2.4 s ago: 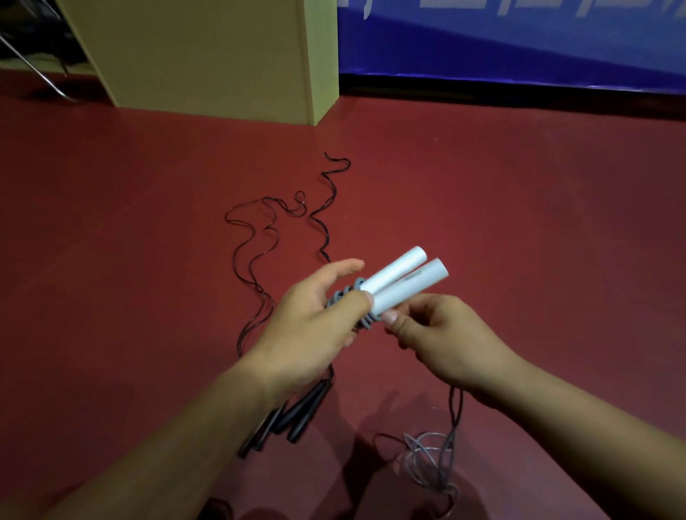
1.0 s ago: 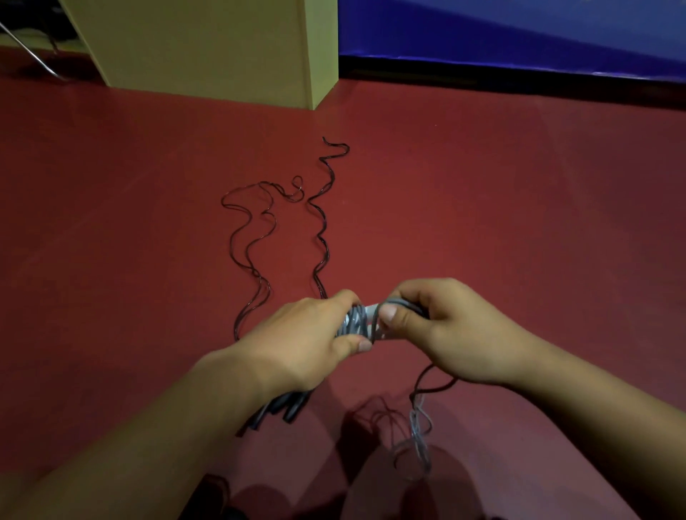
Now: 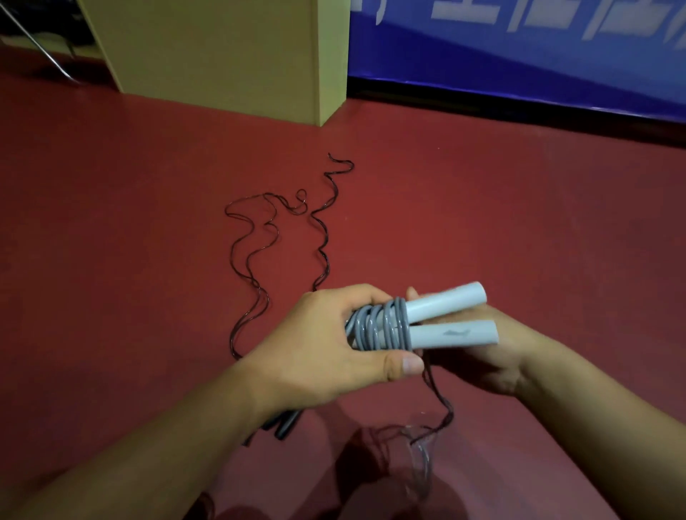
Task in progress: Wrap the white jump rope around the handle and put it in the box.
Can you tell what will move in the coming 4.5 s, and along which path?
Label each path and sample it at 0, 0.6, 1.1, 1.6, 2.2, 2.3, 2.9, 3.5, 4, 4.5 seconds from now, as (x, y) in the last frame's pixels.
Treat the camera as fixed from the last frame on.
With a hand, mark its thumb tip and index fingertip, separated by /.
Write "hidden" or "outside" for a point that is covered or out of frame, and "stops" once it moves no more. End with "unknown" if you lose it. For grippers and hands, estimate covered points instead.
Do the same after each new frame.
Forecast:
white-handled jump rope with gray cord: (394, 326) (353, 280) (334, 279) (336, 305) (374, 370) (379, 372) (394, 358) (352, 272) (331, 275) (347, 334)
left hand: (423, 367)/(407, 321) (378, 296)/(362, 251) (346, 294)/(336, 260) (343, 320)/(336, 288) (387, 402)/(376, 363) (398, 407)/(382, 368) (426, 399)/(399, 366) (392, 286)/(370, 253) (356, 280)/(341, 257) (364, 357)/(354, 326)
right hand: (393, 301)/(390, 334) (388, 288)/(393, 330) (378, 322)/(405, 345) (385, 325)/(394, 353) (389, 322)/(405, 341) (389, 324)/(404, 337) (407, 321)/(408, 325) (392, 297)/(379, 325) (382, 311)/(378, 337) (386, 335)/(385, 353)

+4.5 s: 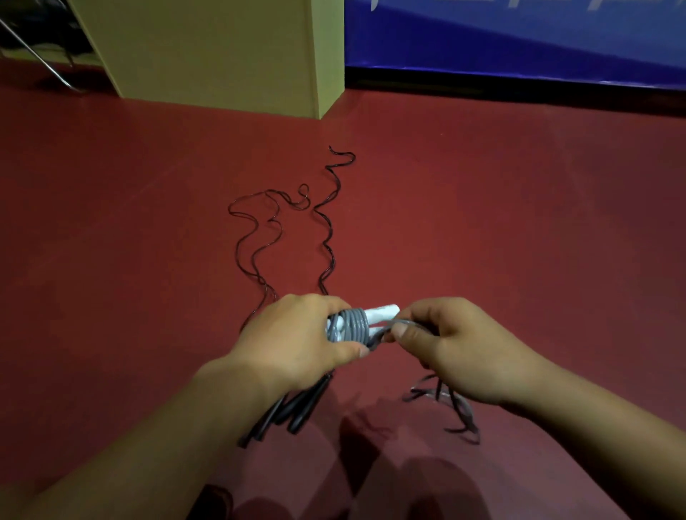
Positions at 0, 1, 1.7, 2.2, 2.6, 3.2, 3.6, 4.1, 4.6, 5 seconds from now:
white-handled jump rope with gray cord: (352, 327) (380, 301) (347, 274) (328, 274) (350, 313) (385, 352) (390, 324) (382, 288) (374, 269) (349, 269)
left hand: (370, 349)/(359, 319) (399, 332)/(406, 310) (370, 283)/(367, 271) (352, 282)/(339, 265) (371, 333)/(358, 310) (402, 383)/(402, 354) (405, 360)/(414, 327) (364, 284)/(376, 277) (349, 262)/(354, 265) (334, 265)/(322, 262)
right hand: (392, 325)/(391, 344) (396, 311)/(398, 315) (388, 315)/(395, 330) (385, 324)/(399, 341) (408, 299)/(412, 314) (416, 293)/(437, 304) (413, 274)/(425, 294) (389, 305)/(403, 328) (365, 331)/(366, 311) (359, 355)/(373, 350)

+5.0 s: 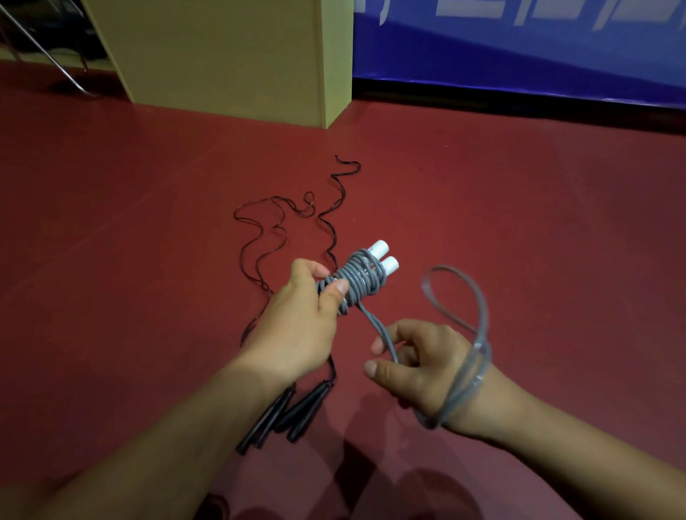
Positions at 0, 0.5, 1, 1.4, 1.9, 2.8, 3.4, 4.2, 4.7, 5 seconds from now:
white-handled jump rope with gray cord: (356, 279) (351, 286) (391, 371) (411, 377) (411, 351) (364, 288) (356, 297) (388, 369) (391, 308) (374, 292)
left hand: (341, 275)/(329, 271) (341, 282)/(326, 271) (382, 350)/(377, 352) (425, 370)/(392, 360) (395, 353)/(395, 316) (350, 279)/(352, 306) (362, 289)/(341, 287) (364, 298)/(384, 319) (360, 276)/(364, 276) (353, 244)/(378, 263)
right hand: (363, 365)/(378, 360) (365, 392)/(367, 359) (400, 330)/(397, 337) (412, 327)/(417, 329) (405, 341)/(410, 329) (365, 349)/(378, 345) (368, 362)/(372, 361) (389, 332)/(407, 348) (413, 276)/(421, 299) (398, 266)/(401, 293)

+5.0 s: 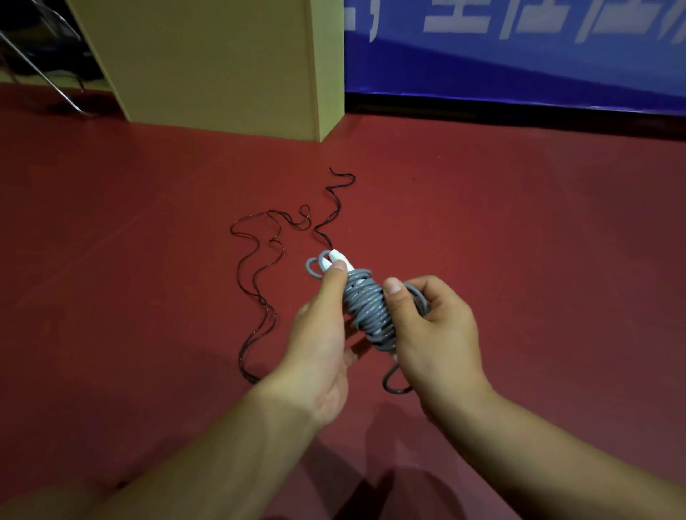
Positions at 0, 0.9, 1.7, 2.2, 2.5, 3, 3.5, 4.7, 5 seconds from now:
white-handled jump rope with gray cord: (369, 307) (309, 328) (323, 348) (360, 421) (378, 389) (351, 328) (346, 361) (349, 379) (350, 392)
left hand: (346, 259)/(372, 277) (312, 265)/(330, 289) (337, 282)/(368, 325) (424, 400)/(376, 419) (402, 394)/(365, 384) (384, 327)/(353, 343) (395, 303)/(380, 335) (388, 325)/(389, 340) (390, 344)/(391, 355)
right hand: (392, 280)/(395, 306) (349, 292)/(379, 325) (390, 294)/(390, 320) (385, 360)/(387, 358) (371, 337)/(392, 351) (385, 331)/(390, 343) (400, 325)/(389, 331) (403, 296)/(393, 285) (396, 312)/(383, 304)

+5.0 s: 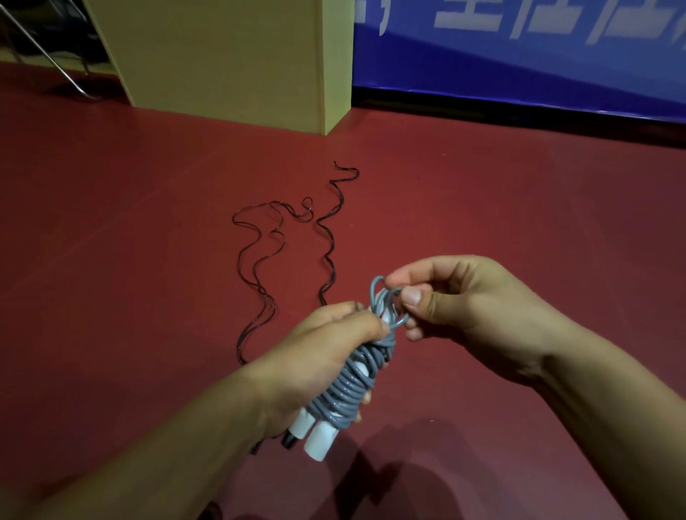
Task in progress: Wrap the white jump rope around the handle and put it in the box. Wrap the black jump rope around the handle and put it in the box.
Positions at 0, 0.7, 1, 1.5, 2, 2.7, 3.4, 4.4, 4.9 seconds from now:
white-handled jump rope with gray cord: (350, 377) (349, 386) (358, 390) (360, 382) (358, 378) (353, 375) (108, 440) outside outside
left hand: (391, 331)/(391, 343) (390, 342)/(386, 346) (395, 340)/(404, 347) (407, 341)/(404, 342) (405, 313)/(391, 343) (411, 301)/(391, 344) (162, 368)/(150, 416) outside outside
right hand: (399, 300)/(386, 292) (390, 318)/(386, 315) (388, 301)/(380, 307) (387, 295)/(372, 315) (382, 291)/(383, 303) (399, 259)/(407, 281) (169, 339)/(161, 354) outside outside

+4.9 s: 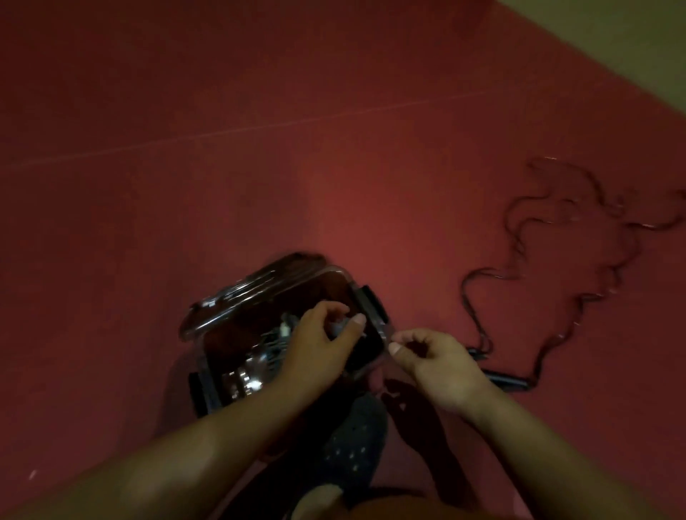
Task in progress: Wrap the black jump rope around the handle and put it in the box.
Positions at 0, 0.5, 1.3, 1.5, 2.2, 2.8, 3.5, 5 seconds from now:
black jump rope with thick handles: (506, 381) (503, 381) (580, 406) outside outside hidden outside outside
left hand: (361, 318)/(351, 312) (490, 384)/(477, 381) (577, 425)/(562, 415) outside/(674, 406) outside unknown
right hand: (391, 346)/(389, 349) (538, 407)/(535, 433) (606, 448)/(586, 458) outside unknown

